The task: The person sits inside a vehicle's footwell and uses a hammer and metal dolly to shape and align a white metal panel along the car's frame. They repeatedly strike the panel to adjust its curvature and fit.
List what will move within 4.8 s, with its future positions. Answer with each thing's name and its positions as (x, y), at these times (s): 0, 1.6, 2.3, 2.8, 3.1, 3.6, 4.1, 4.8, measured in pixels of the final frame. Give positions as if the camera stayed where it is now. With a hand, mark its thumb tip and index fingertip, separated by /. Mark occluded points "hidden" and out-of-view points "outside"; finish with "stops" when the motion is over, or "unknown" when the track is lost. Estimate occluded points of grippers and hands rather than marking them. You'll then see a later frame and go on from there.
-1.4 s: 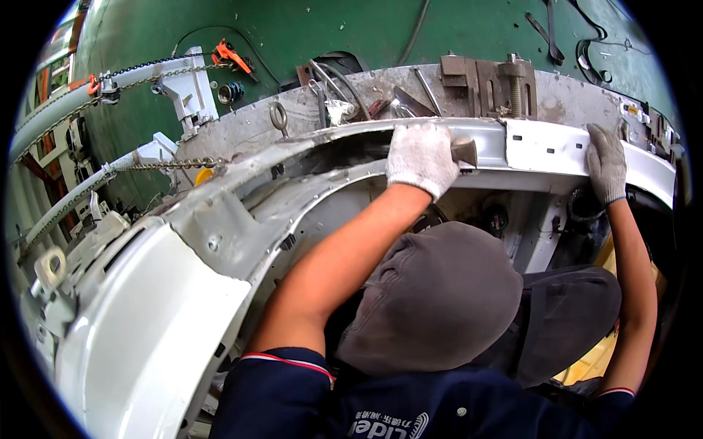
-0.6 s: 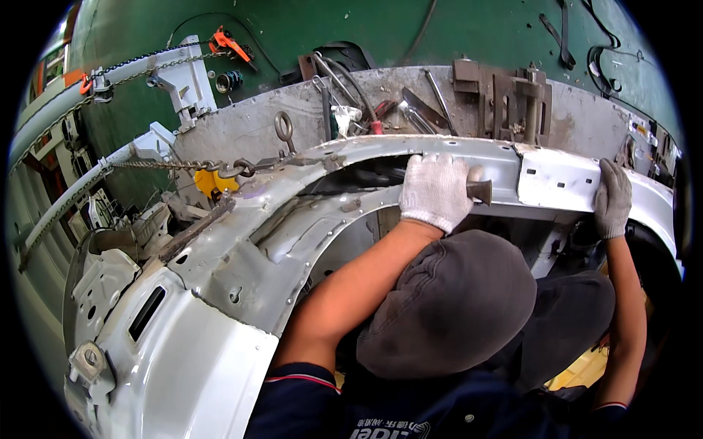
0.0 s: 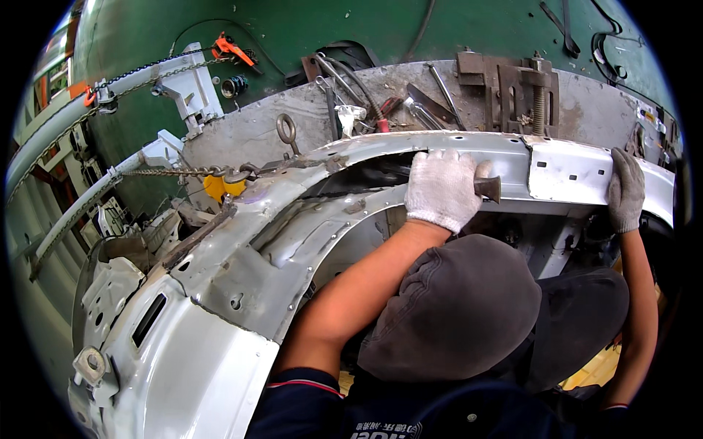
steel chisel with flared end: (484, 188) (476, 164) (469, 179) (479, 184) stops
left hand: (477, 182)/(467, 172) (469, 170)/(461, 156) (475, 175)/(460, 170) stops
right hand: (620, 176)/(619, 151) (619, 160)/(618, 136) (619, 173)/(617, 148) stops

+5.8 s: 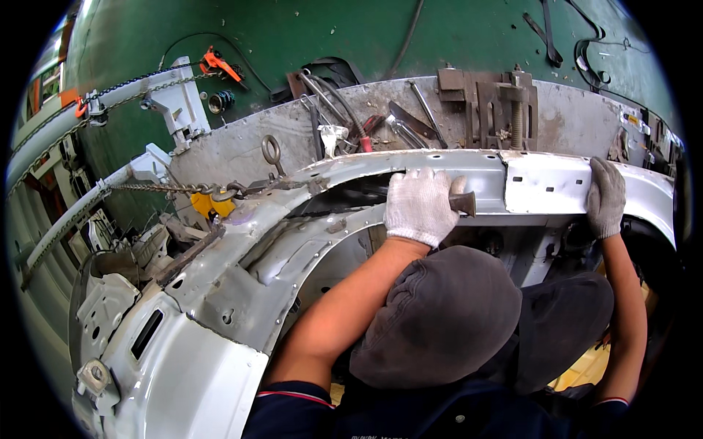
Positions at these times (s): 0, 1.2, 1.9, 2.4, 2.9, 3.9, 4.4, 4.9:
steel chisel with flared end: (460, 202) (451, 190) (352, 148) (348, 173) (349, 162) (367, 189) (359, 176) (365, 173)
long-handled sledgehammer: hidden hidden (485, 299) (454, 274) (459, 291) (471, 297) (475, 299) (512, 316)
left hand: (459, 185)/(442, 190) (451, 185)/(438, 184) (366, 145)/(355, 157) (382, 162)/(364, 187) (397, 157)/(365, 180) (395, 202)/(361, 204) (389, 188)/(363, 194) (390, 185)/(365, 192)
right hand: (598, 185)/(597, 160) (594, 183)/(594, 158) (570, 210)/(575, 199) (443, 275)/(451, 272) (450, 273)/(445, 275) (462, 295)/(463, 297) (463, 299)/(463, 303) (492, 331)/(491, 332)

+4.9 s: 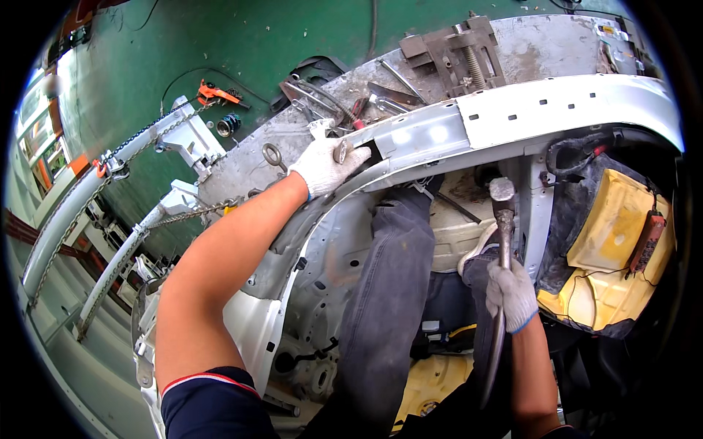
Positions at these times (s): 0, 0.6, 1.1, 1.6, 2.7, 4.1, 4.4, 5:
steel chisel with flared end: (342, 151) (346, 145) (345, 147) (351, 137) (350, 147) hidden (336, 146) (343, 137)
long-handled sledgehammer: (504, 247) (423, 175) (405, 186) hidden (429, 188) (384, 197) (388, 178) (454, 208)
left hand: (364, 155)/(348, 167) (364, 154)/(364, 146) (367, 152)/(367, 143) (369, 150)/(367, 142) (360, 155)/(358, 146) (351, 151)/(353, 143) (351, 154)/(348, 150) (354, 152)/(351, 145)
right hand: (494, 267)/(495, 269) (415, 218)/(419, 214) (410, 221)/(416, 217) unknown

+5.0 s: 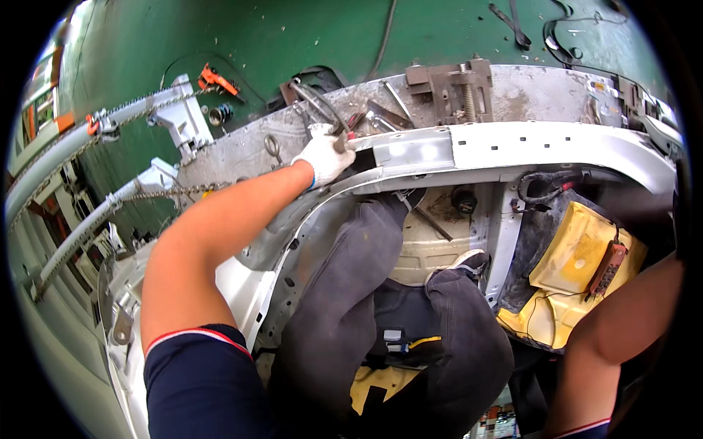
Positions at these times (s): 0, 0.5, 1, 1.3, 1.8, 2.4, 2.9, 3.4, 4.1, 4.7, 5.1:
steel chisel with flared end: (341, 143) (350, 152) (339, 158) (345, 155) (348, 149) (349, 150) (349, 152) (363, 146) (368, 152) (354, 152) (352, 156)
long-handled sledgehammer: (438, 206) (475, 228) (472, 251) (474, 250) (482, 253) (486, 247) (399, 197) (445, 226) (496, 260) (490, 258) (491, 253)
left hand: (349, 157)/(346, 151) (355, 164)/(359, 161) (345, 166)/(354, 155) (350, 166)/(357, 155) (355, 160)/(346, 150) (363, 159)/(363, 144) (361, 159)/(363, 145) (372, 159)/(374, 145) (354, 162)/(370, 144) (376, 164)/(362, 159) (368, 171)/(355, 170)

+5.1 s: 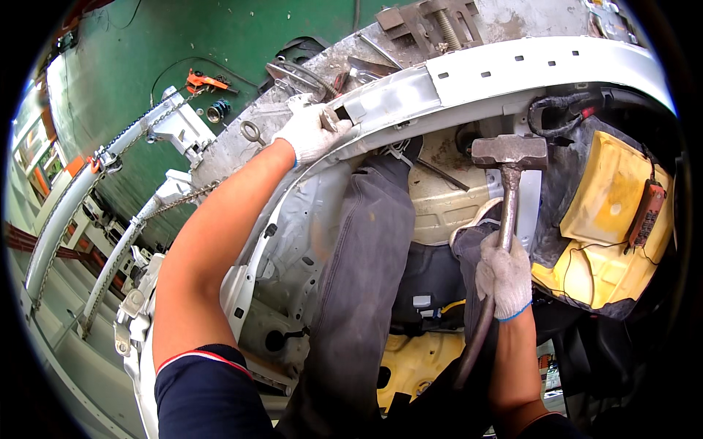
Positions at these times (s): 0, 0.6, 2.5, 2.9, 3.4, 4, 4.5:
steel chisel with flared end: (330, 121) (330, 126) (328, 122) (321, 127) (333, 116) (365, 114) (348, 106)
long-handled sledgehammer: (509, 211) (503, 207) (470, 186) (370, 171) (651, 151) (491, 228) (483, 224)
left hand: (350, 133)/(339, 134) (346, 130)/(341, 127) (340, 124)/(339, 108) (339, 128)/(338, 115) (339, 119)/(343, 107) (350, 120)/(345, 110) (367, 123)/(360, 99)
right hand: (487, 249)/(489, 250) (480, 250)/(484, 252) (443, 242)/(448, 233) (372, 220)/(381, 210) (667, 194)/(663, 193) (466, 272)/(469, 268) (466, 269)/(469, 266)

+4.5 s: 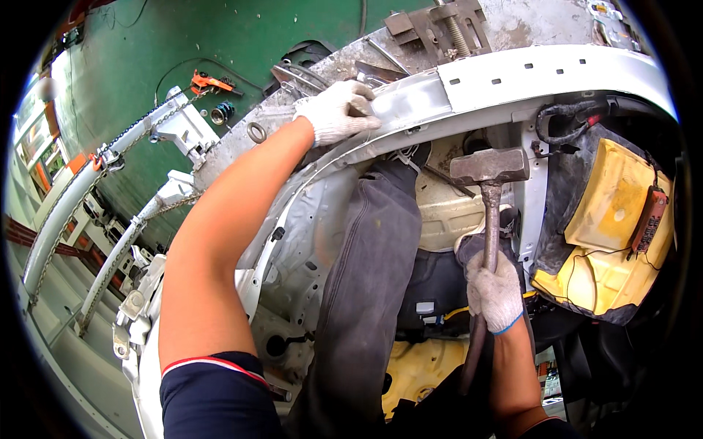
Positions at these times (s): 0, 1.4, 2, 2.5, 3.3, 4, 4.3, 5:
steel chisel with flared end: (356, 108) (333, 116) (343, 128) (342, 124) (331, 119) (327, 141) (329, 136) (334, 127)
long-handled sledgehammer: (491, 228) (499, 217) (470, 192) (412, 184) (465, 196) (447, 214) (374, 184) (549, 217)
left hand: (375, 126)/(368, 101) (339, 126)/(342, 109) (355, 137)/(351, 108) (348, 131)/(348, 105) (343, 125)/(342, 107) (341, 138)/(345, 129) (332, 143)/(338, 121) (332, 126)/(347, 118)
right hand: (473, 274)/(476, 271) (480, 259)/(481, 259) (437, 245)/(441, 239) (397, 241)/(401, 233) (442, 240)/(444, 236) (419, 261)/(423, 248) (375, 229)/(383, 220) (496, 265)/(503, 250)

